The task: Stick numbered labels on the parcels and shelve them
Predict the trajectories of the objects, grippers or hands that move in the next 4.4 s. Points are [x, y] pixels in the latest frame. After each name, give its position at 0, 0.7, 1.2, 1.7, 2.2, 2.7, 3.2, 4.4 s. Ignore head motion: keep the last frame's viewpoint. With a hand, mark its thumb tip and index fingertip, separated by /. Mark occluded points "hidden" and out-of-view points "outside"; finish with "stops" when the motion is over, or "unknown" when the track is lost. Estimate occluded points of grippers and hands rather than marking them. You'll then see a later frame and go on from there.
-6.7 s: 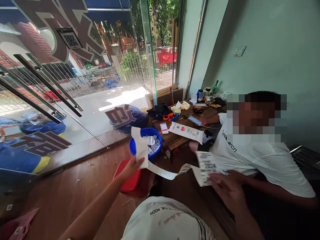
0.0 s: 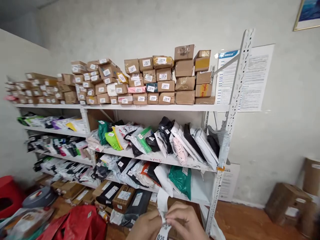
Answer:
long strip of numbered labels: [163, 220] [158, 149] [154, 137] [150, 131] [148, 130] [153, 131] [156, 127] [156, 122]
white label 2023: hidden [163, 140] [177, 120] [179, 98] stops
white label 2024: hidden hidden [157, 131] [154, 124] [155, 121] [159, 119] [160, 114] [173, 86]
white label 2025: [161, 236] [160, 145] [154, 134] [149, 125] [149, 122] [152, 120] [153, 116] [155, 108]
white label 2026: hidden [158, 149] [153, 139] [150, 132] [150, 129] [156, 128] [158, 123] [160, 114]
white label 2027: hidden [157, 150] [152, 141] [149, 134] [148, 131] [153, 131] [157, 126] [158, 118]
white label 2028: hidden [155, 152] [151, 143] [147, 136] [146, 133] [151, 133] [155, 129] [156, 122]
white label 2029: hidden [154, 153] [150, 144] [146, 138] [144, 134] [150, 135] [153, 131] [155, 124]
white label 2030: hidden [153, 154] [149, 147] [146, 141] [142, 135] [148, 137] [152, 133] [153, 127]
left hand: [168, 233]/[174, 233] [161, 143]/[162, 146] [157, 130]/[159, 133] [154, 123]/[157, 125] [156, 120]/[156, 124] [159, 119]/[160, 122] [161, 114]/[160, 117] [158, 111]/[158, 114]
right hand: [168, 225]/[164, 226] [164, 142]/[161, 140] [175, 117]/[176, 119] [166, 105]/[168, 104] [155, 122]/[156, 119] [158, 119]/[161, 119] [159, 114]/[162, 113] [175, 90]/[175, 89]

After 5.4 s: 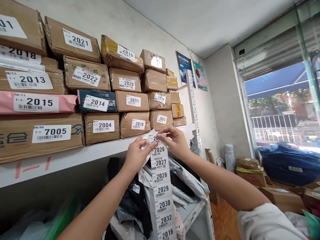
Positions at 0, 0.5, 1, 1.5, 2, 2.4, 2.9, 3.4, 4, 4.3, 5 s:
long strip of numbered labels: [162, 187] [163, 178] [152, 187] [147, 196] [155, 203] [158, 202] [153, 198] [157, 172] [145, 170] [148, 173] [182, 207]
white label 2025: [157, 139] [158, 79] stops
white label 2026: [158, 151] [157, 161] [149, 177] [145, 176] [152, 165] [153, 159] [153, 156] [145, 143] [154, 60] [153, 61] [157, 62]
white label 2027: [160, 164] [163, 170] [155, 191] [147, 194] [151, 182] [155, 176] [153, 172] [150, 152] [138, 148] [142, 150] [177, 170]
white label 2028: [161, 177] [166, 184] [155, 208] [148, 211] [154, 195] [157, 189] [153, 187] [157, 163] [144, 162] [148, 165] [179, 184]
white label 2029: [162, 191] [170, 195] [161, 210] [150, 229] [156, 210] [159, 204] [153, 203] [162, 177] [145, 172] [149, 176] [181, 199]
white label 2030: [164, 206] hidden hidden hidden [158, 225] [160, 221] [153, 220] [151, 201] [148, 182] [151, 187] [184, 214]
white label 2032: [166, 220] hidden hidden hidden outside [162, 239] [153, 239] hidden hidden hidden [187, 228]
left hand: [157, 143]/[153, 148] [154, 156]/[147, 169] [144, 169]/[135, 185] [140, 165]/[133, 181] [147, 155]/[145, 164] [150, 162]/[146, 173] [147, 155]/[145, 161] [150, 153]/[148, 161] [137, 164]/[139, 169] [141, 165]/[141, 173] [171, 178]/[171, 179]
right hand: [158, 136]/[160, 135] [161, 76]/[161, 77] [158, 86]/[157, 83] [161, 124]/[161, 122] [150, 156]/[150, 152] [154, 158]/[155, 147] [155, 155]/[156, 153] [150, 133]/[151, 134] [158, 62]/[160, 54] [153, 70]/[151, 65] [176, 176]/[176, 167]

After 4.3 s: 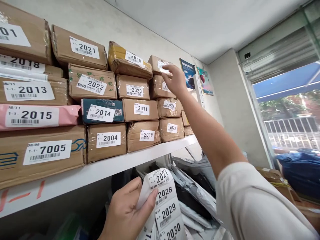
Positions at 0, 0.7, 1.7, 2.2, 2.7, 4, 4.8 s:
long strip of numbered labels: [166, 207] outside [214, 238] [201, 233] [203, 235] [207, 209] [211, 234]
white label 2027: [159, 178] [199, 201] [195, 131] [191, 130] stops
white label 2028: [164, 193] [206, 222] [201, 199] [191, 199] [186, 193] [183, 174] [190, 117]
white label 2029: [167, 213] outside [218, 233] [212, 220] [211, 218] [204, 192] [209, 196]
white label 2030: [172, 232] outside outside outside [204, 238] [203, 203] [205, 209]
white label 2032: hidden outside outside outside outside hidden [211, 230]
left hand: [155, 194]/[156, 205] [196, 214]/[194, 213] [199, 214]/[191, 231] [185, 209]/[181, 227] [181, 205]/[178, 222] [191, 185]/[184, 193] [199, 202]/[193, 220]
right hand: [165, 75]/[162, 70] [207, 215]/[203, 198] [202, 131]/[201, 130] [194, 128]/[202, 123] [199, 179]/[186, 170] [190, 169]/[190, 169] [191, 119]/[192, 114]

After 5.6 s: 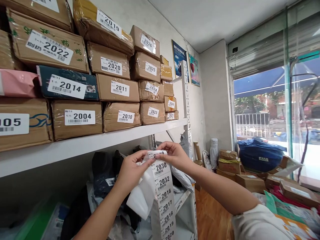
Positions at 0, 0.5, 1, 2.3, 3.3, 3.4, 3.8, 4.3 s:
long strip of numbered labels: [164, 195] [163, 185] [169, 168] [167, 190] outside outside [187, 197] [183, 144]
white label 2029: [158, 155] [158, 152] [159, 149] [168, 89] stops
white label 2030: [161, 167] [161, 163] [167, 157] [158, 146] [180, 169] [176, 165] [180, 135] [171, 101]
white label 2032: [163, 181] [162, 177] [172, 170] [161, 156] [185, 192] [179, 188] [181, 149] [174, 113]
left hand: [154, 159]/[153, 153] [157, 153]/[155, 154] [162, 150]/[152, 157] [151, 154]/[148, 157] [184, 184]/[171, 146] [181, 170]/[179, 155] [180, 135]/[177, 139] [178, 113]/[172, 111]
right hand: [157, 159]/[159, 152] [161, 152]/[158, 149] [163, 145]/[164, 144] [158, 153]/[158, 148] [181, 177]/[189, 164] [177, 174]/[184, 163] [181, 135]/[185, 132] [178, 96]/[177, 97]

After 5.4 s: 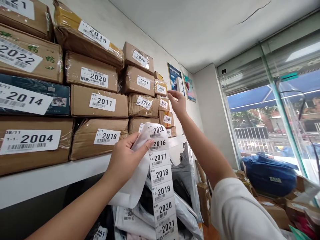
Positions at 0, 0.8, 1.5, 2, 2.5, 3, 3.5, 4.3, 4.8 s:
long strip of numbered labels: [162, 180] [159, 179] [147, 164] [149, 163] outside hidden hidden hidden hidden
white label 2032: [157, 130] [154, 132] [178, 88] [189, 68] [234, 158] hidden hidden hidden outside
small cardboard box with yellow tape: [158, 76] [158, 76] [163, 73] [167, 71] [176, 164] [165, 237] hidden hidden outside
left hand: [152, 142]/[150, 140] [149, 136]/[142, 150] [129, 153]/[123, 169] [124, 149]/[132, 157] [172, 182]/[180, 165] outside unknown
right hand: [168, 94]/[167, 94] [161, 128]/[161, 129] unknown

